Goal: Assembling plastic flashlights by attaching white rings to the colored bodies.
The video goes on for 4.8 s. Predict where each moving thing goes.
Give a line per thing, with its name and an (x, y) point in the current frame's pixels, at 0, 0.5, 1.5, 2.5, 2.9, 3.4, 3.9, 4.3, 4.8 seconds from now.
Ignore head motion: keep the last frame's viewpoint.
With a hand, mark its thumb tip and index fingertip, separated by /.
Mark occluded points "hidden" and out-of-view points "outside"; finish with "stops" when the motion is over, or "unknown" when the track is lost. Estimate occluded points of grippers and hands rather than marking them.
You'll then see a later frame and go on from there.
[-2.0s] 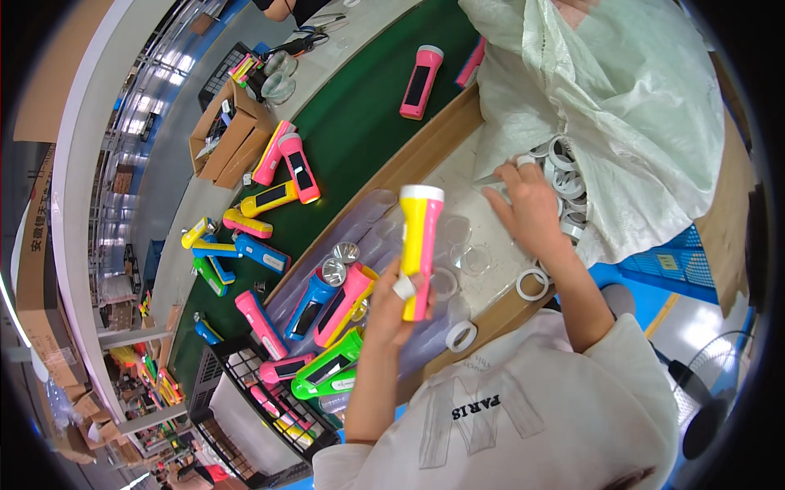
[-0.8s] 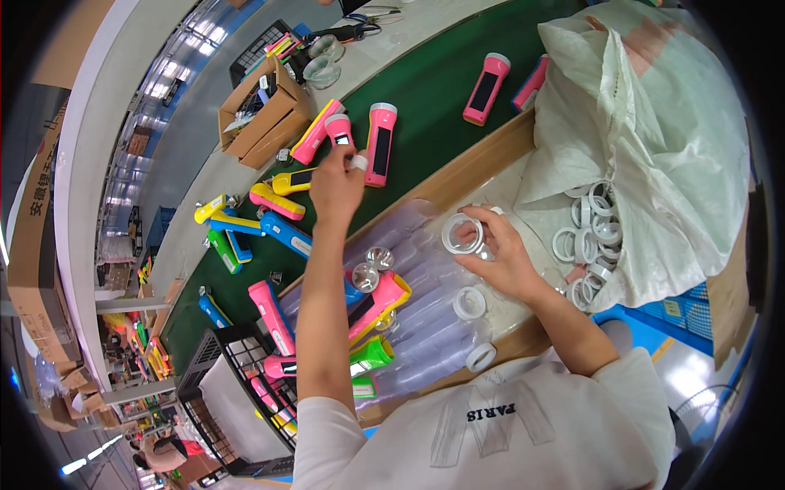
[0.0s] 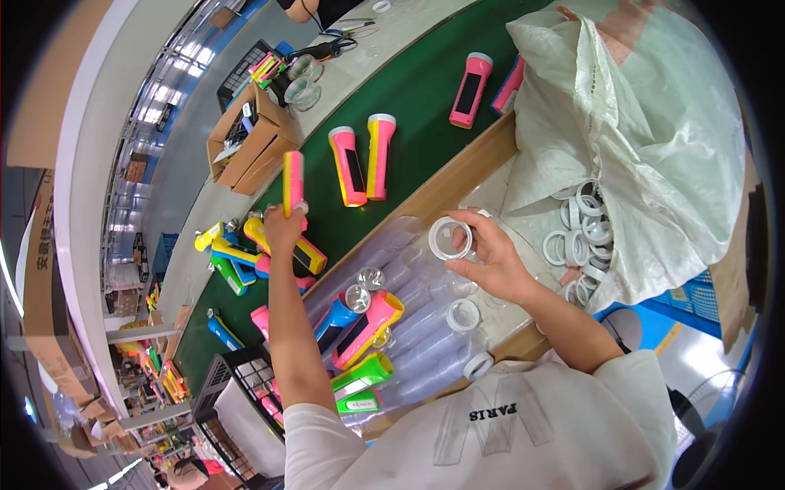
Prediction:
pink and yellow flashlight: (293, 184) (316, 287) (401, 347) (416, 425) (439, 343) (469, 402) (475, 358) (426, 300) (364, 99)
white plastic ring: (450, 239) (443, 355) (475, 442) (481, 392) (482, 370) (460, 419) (492, 376) (435, 284) (326, 141)
left hand: (302, 206)/(290, 205) (332, 293)/(353, 238) (447, 318)/(411, 289) (402, 387)/(410, 348) (430, 343)/(405, 315) (488, 408)/(504, 365) (479, 358)/(464, 327) (405, 291)/(435, 283) (408, 232)/(408, 229)
right hand: (450, 267)/(447, 215) (443, 296)/(439, 238) (448, 317)/(441, 275) (462, 367)/(451, 362) (466, 248)/(437, 254) (492, 292)/(476, 285) (471, 285)/(479, 274) (496, 256)/(500, 242) (555, 257)/(564, 240)

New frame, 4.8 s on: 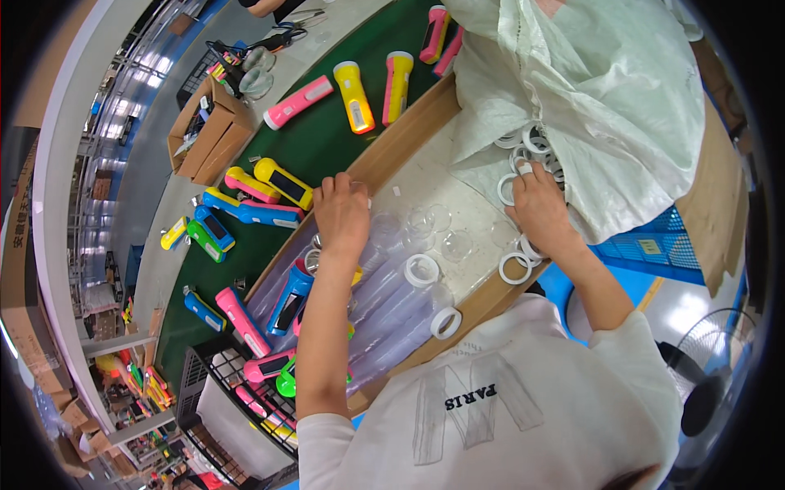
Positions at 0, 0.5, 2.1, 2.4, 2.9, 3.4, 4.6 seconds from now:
pink and yellow flashlight: (285, 184) (285, 184) (351, 265) (348, 275) (387, 259) (377, 293) (394, 258)
white plastic ring: (510, 189) (417, 209) (415, 196) (411, 200) (425, 202) (430, 237) hidden
left hand: (360, 197)/(361, 194) (371, 212)/(366, 198) (347, 309)/(341, 267) (353, 323)/(345, 281) (376, 306)/(375, 265) (377, 326)/(368, 281) (391, 312)/(392, 285)
right hand: (511, 208)/(518, 189) (433, 202)/(433, 215) (430, 168)/(400, 190) (430, 168)/(399, 192) (426, 185)/(403, 187) (429, 233)/(390, 232) (415, 192)/(393, 218)

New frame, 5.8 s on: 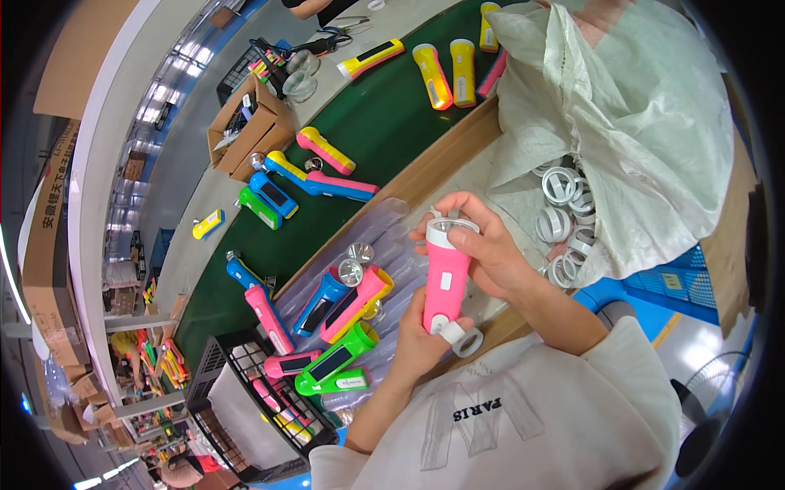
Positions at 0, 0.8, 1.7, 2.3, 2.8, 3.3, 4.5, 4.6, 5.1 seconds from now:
pink and yellow flashlight: (446, 279) (451, 289) (427, 103) stops
pink and yellow flashlight: (326, 151) (326, 151) (326, 151) (326, 151) (326, 151) (326, 151) (396, 276) (406, 289) (411, 318)
white plastic ring: (451, 230) (448, 247) (426, 71) stops
white plastic ring: hidden hidden hidden (444, 230) (458, 217) (456, 213) (451, 225) (452, 230) (472, 285)
white plastic ring: hidden hidden hidden (432, 233) (432, 165) stops
left hand: (465, 319)/(449, 292) (477, 317)/(454, 289) (394, 224)/(402, 214) (385, 223)/(386, 215) (402, 213)/(402, 206) (393, 135)/(382, 123) (367, 358)/(393, 326) (362, 356)/(394, 329) (381, 354)/(382, 305)
right hand: (450, 229)/(435, 211) (466, 235)/(459, 223) (545, 226)/(543, 213) (458, 226)/(458, 232) (449, 244)/(464, 223) (448, 240)/(450, 183) (441, 261)/(444, 191) (441, 264)/(440, 203) (462, 325)/(427, 255)

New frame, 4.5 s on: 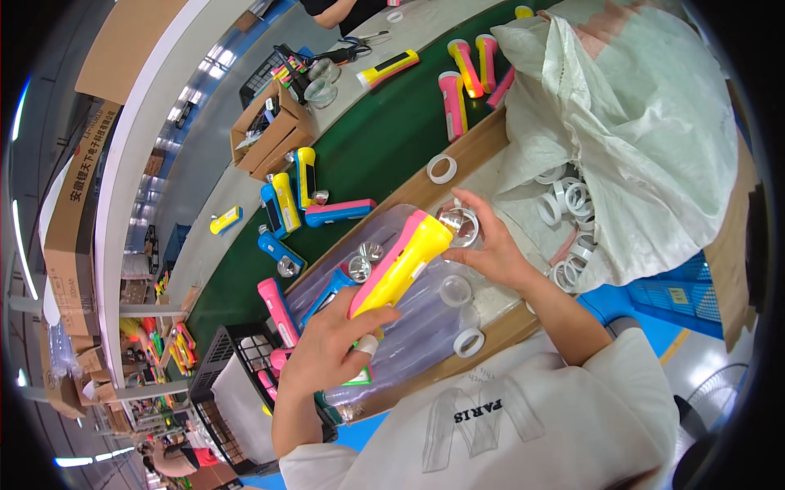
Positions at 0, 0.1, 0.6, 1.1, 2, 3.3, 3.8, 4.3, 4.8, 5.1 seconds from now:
pink and yellow flashlight: (400, 263) (409, 276) (412, 306) (426, 283) (437, 279) (453, 252) (438, 282) (456, 264) (431, 245) (433, 240)
white plastic ring: (457, 227) (459, 231) (470, 286) (473, 271) (476, 253) (479, 201) (429, 219) (429, 199) (429, 185) (429, 179)
left hand: (370, 347)/(396, 316) (365, 345)/(397, 319) (384, 344)/(387, 296) (407, 317)/(423, 279) (408, 307)/(437, 287) (445, 297)/(434, 256) (449, 339)/(446, 300) (436, 322)/(460, 288) (433, 294)/(431, 250) (446, 302)/(434, 265)
right hand: (447, 260)/(452, 194) (446, 263)/(448, 205) (463, 320)/(432, 251) (451, 225)/(432, 239) (455, 229)/(441, 254) (490, 194)/(464, 210) (481, 233)/(453, 232) (486, 216)/(460, 231) (456, 199)/(445, 209) (483, 177)/(448, 188)

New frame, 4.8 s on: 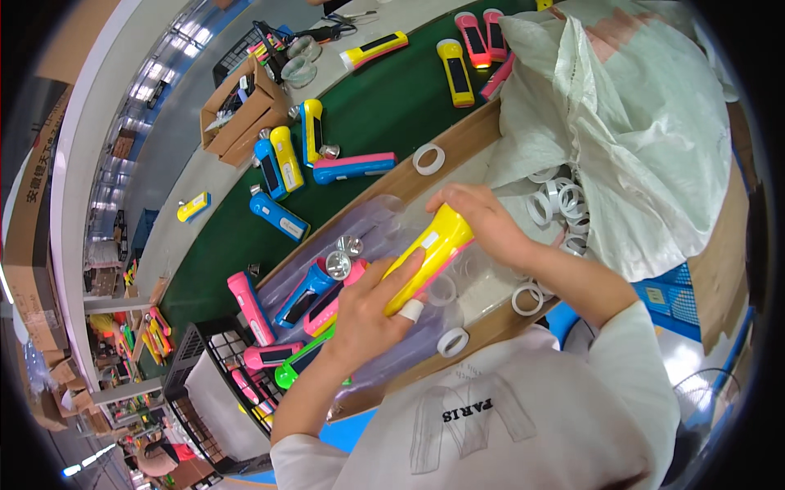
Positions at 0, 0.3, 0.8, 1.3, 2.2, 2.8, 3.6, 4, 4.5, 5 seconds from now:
pink and yellow flashlight: (424, 260) (428, 255) (448, 309) (472, 302) (495, 244) (451, 67) stops
blue and pink flashlight: (355, 167) (355, 167) (355, 167) (355, 167) (355, 167) (355, 167) (355, 167) (355, 167) (348, 132) (387, 243)
white plastic ring: (450, 220) (446, 214) (458, 244) (479, 243) (495, 210) (427, 45) stops
white plastic ring: (428, 159) (428, 159) (428, 159) (428, 159) (428, 159) (425, 159) (458, 213) (450, 206) (460, 190) (451, 208)
left hand: (416, 299)/(415, 253) (430, 308)/(416, 266) (457, 341)/(478, 320) (475, 320)/(452, 295) (482, 290)/(465, 255) (416, 175)/(422, 158) (410, 224)/(406, 193) (425, 173)/(405, 142) (375, 153)/(356, 139) (340, 288)/(358, 236)
right hand: (445, 198)/(430, 208) (477, 177)/(435, 185) (462, 239)/(457, 232) (471, 247)/(480, 240) (484, 208)/(487, 192) (538, 238)/(541, 213) (450, 234)/(461, 195) (445, 231)/(452, 179) (450, 216)/(462, 169) (441, 235)/(459, 169)

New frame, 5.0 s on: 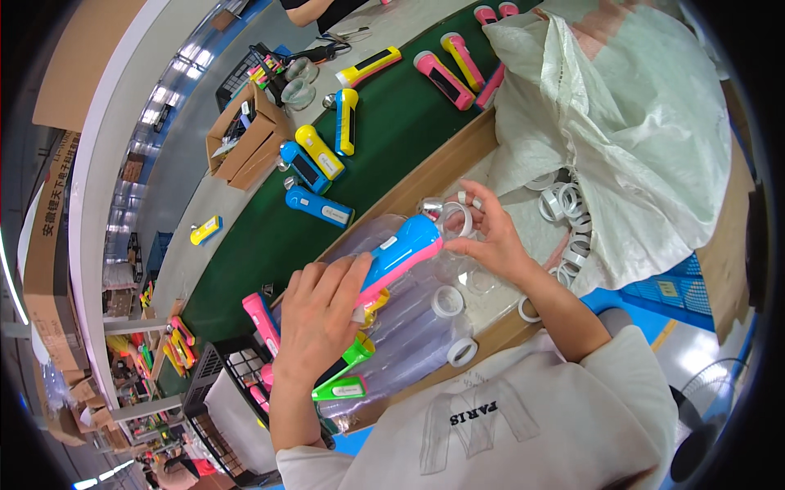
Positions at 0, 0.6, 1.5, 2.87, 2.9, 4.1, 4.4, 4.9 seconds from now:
blue and pink flashlight: (392, 260) (385, 300) (417, 289) (436, 270) (436, 273) (464, 291) (406, 186) (408, 154)
yellow and blue flashlight: (346, 120) (346, 120) (346, 120) (346, 120) (346, 120) (346, 120) (346, 120) (372, 82)
blue flashlight: (304, 167) (304, 167) (304, 167) (304, 167) (304, 167) (304, 167) (304, 167) (330, 134)
yellow and blue flashlight: (319, 152) (319, 152) (319, 152) (319, 152) (319, 152) (319, 152) (319, 152) (342, 108)
white plastic ring: (455, 220) (447, 244) (460, 263) (454, 219) (448, 220) (472, 238) (414, 143) (432, 126)
left hand: (350, 303)/(365, 254) (348, 328)/(356, 290) (383, 316)/(404, 284) (419, 295)/(425, 275) (412, 296)/(430, 280) (473, 326)/(470, 296) (415, 212)/(402, 205) (386, 130)/(381, 109)
right hand: (447, 248)/(461, 182) (448, 276)/(437, 228) (442, 226)/(421, 243) (471, 197)/(444, 209) (474, 198)/(445, 207) (488, 220)/(471, 220) (499, 206)/(505, 191) (521, 204)/(521, 185)

